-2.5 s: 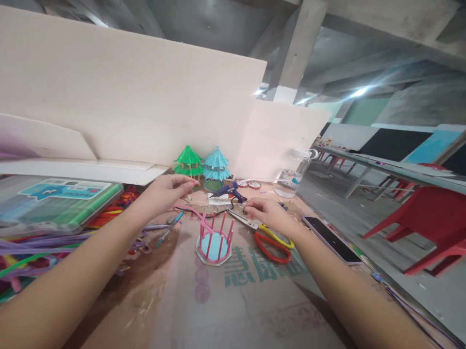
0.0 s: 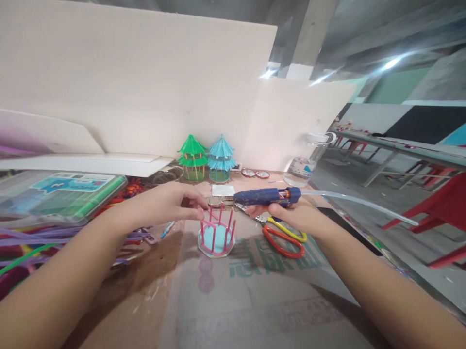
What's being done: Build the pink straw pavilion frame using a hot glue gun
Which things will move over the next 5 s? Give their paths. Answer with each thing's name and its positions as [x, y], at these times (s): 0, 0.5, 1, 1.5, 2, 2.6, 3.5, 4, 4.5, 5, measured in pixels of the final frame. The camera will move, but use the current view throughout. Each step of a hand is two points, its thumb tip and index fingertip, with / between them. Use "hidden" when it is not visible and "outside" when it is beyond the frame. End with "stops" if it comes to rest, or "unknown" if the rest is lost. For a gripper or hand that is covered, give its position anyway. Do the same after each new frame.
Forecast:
blue hot glue gun: [268, 197] [272, 188] [259, 206] [258, 207] [256, 206] [257, 206] [236, 169] [237, 180] stops
pink straw pavilion frame: [216, 235] [210, 227] stops
short pink straw piece: [207, 208] hidden hidden hidden hidden hidden [199, 181] [201, 182] [205, 185] [213, 186]
left hand: [207, 215]/[212, 212] [207, 218]/[204, 223] [211, 219]/[212, 224] [212, 220]/[212, 223] [212, 219]/[210, 225] [212, 220]/[210, 225] [199, 181]/[200, 177] [201, 182]/[198, 187] [205, 185]/[204, 189] [206, 192]/[211, 188]
right hand: [264, 205]/[252, 216] [266, 195]/[259, 207] [253, 213]/[251, 214] [251, 216]/[249, 214] [250, 215]/[249, 218] [250, 216]/[250, 218] [234, 174]/[234, 177] [237, 187]/[242, 187] [242, 189]/[244, 186] [253, 178]/[249, 175]

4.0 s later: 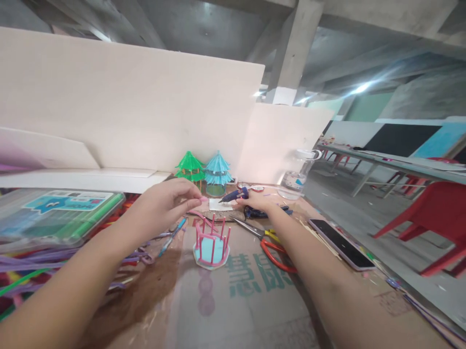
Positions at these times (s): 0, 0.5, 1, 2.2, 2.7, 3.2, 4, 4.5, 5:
blue hot glue gun: [236, 195] [237, 195] [240, 197] [240, 197] [237, 195] [236, 194] [227, 191] [243, 184] [260, 156]
short pink straw piece: [204, 200] [208, 203] [215, 204] [213, 224] [222, 197] [204, 171] [201, 167] stops
left hand: [205, 200]/[200, 204] [208, 203]/[206, 206] [208, 209]/[213, 205] [213, 223]/[213, 221] [224, 195]/[216, 205] [204, 170]/[195, 187] [198, 167]/[192, 181] [197, 168]/[192, 179] [200, 166]/[194, 178]
right hand: [236, 202]/[240, 201] [240, 203]/[242, 201] [251, 194]/[247, 190] [256, 195]/[255, 199] [224, 196]/[224, 202] [237, 188]/[239, 187] [229, 202]/[228, 201] [245, 194]/[242, 191] [253, 165]/[255, 170]

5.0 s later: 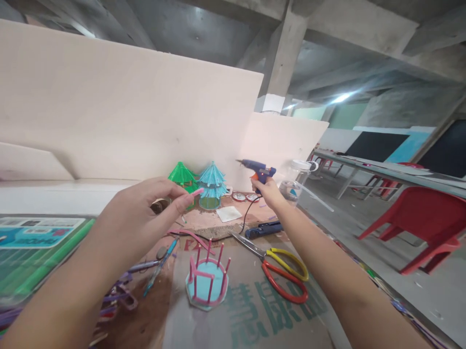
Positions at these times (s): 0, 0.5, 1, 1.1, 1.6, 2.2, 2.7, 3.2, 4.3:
blue hot glue gun: [258, 169] [248, 184] [241, 204] [241, 205] [240, 204] [256, 225] stops
short pink straw piece: [197, 193] [197, 192] [200, 194] [200, 194] [199, 195] [222, 228] [220, 259] [218, 273] [216, 277]
left hand: [197, 194]/[189, 204] [192, 194]/[186, 205] [197, 195]/[190, 208] [196, 196]/[189, 210] [196, 197]/[186, 211] [222, 230]/[212, 236] [220, 267]/[217, 261] [207, 278]/[212, 271] [208, 275]/[208, 274]
right hand: [251, 178]/[253, 184] [246, 188]/[250, 190] [240, 211]/[246, 213] [239, 211]/[246, 213] [249, 207]/[249, 210] [252, 217]/[241, 218] [226, 260]/[224, 266] [230, 270]/[224, 279] [223, 273]/[218, 283]

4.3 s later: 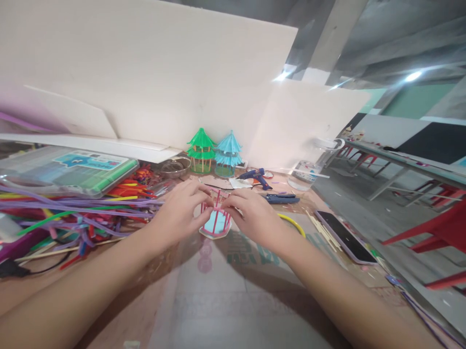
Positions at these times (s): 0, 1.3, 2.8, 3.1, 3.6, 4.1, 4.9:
left hand: [212, 206]/[212, 207] [212, 206]/[213, 209] [225, 211]/[229, 203] [236, 200]/[232, 200] [231, 208]/[229, 207] [232, 207]/[228, 209] [233, 209]/[228, 211]
right hand: [223, 205]/[218, 212] [222, 208]/[215, 213] [227, 212]/[226, 216] [228, 212]/[228, 213] [226, 212]/[226, 216] [228, 215]/[226, 219] [232, 216]/[228, 218]

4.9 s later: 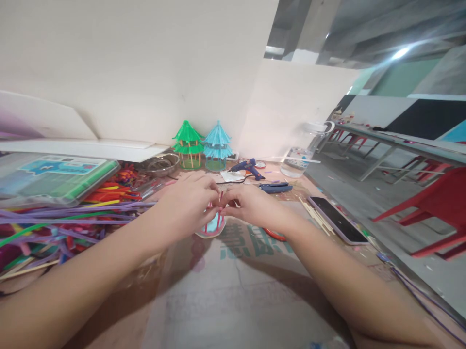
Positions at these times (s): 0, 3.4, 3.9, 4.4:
blue hot glue gun: [245, 166] hidden hidden [257, 179]
left hand: [221, 206]/[217, 208] [212, 201]/[212, 207] stops

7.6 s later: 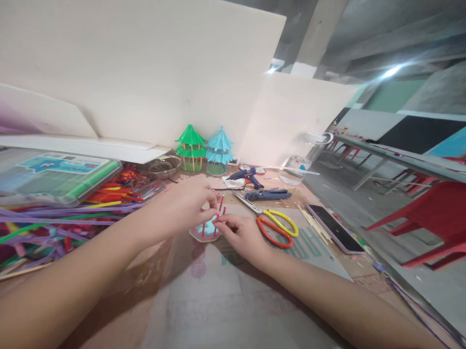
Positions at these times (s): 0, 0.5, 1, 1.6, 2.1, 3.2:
pink straw pavilion frame: [207, 225] [206, 225] [206, 222] [207, 222] [215, 213] [213, 213]
left hand: [214, 209]/[212, 212] [212, 209]/[210, 211] [213, 201]/[217, 201] [179, 224]/[196, 196] [209, 231]/[207, 208] [201, 213]/[204, 201]
right hand: [215, 224]/[209, 227] [214, 225]/[209, 227] [215, 224]/[210, 222] [222, 220]/[218, 213] [228, 208]/[223, 210] [225, 217]/[224, 221]

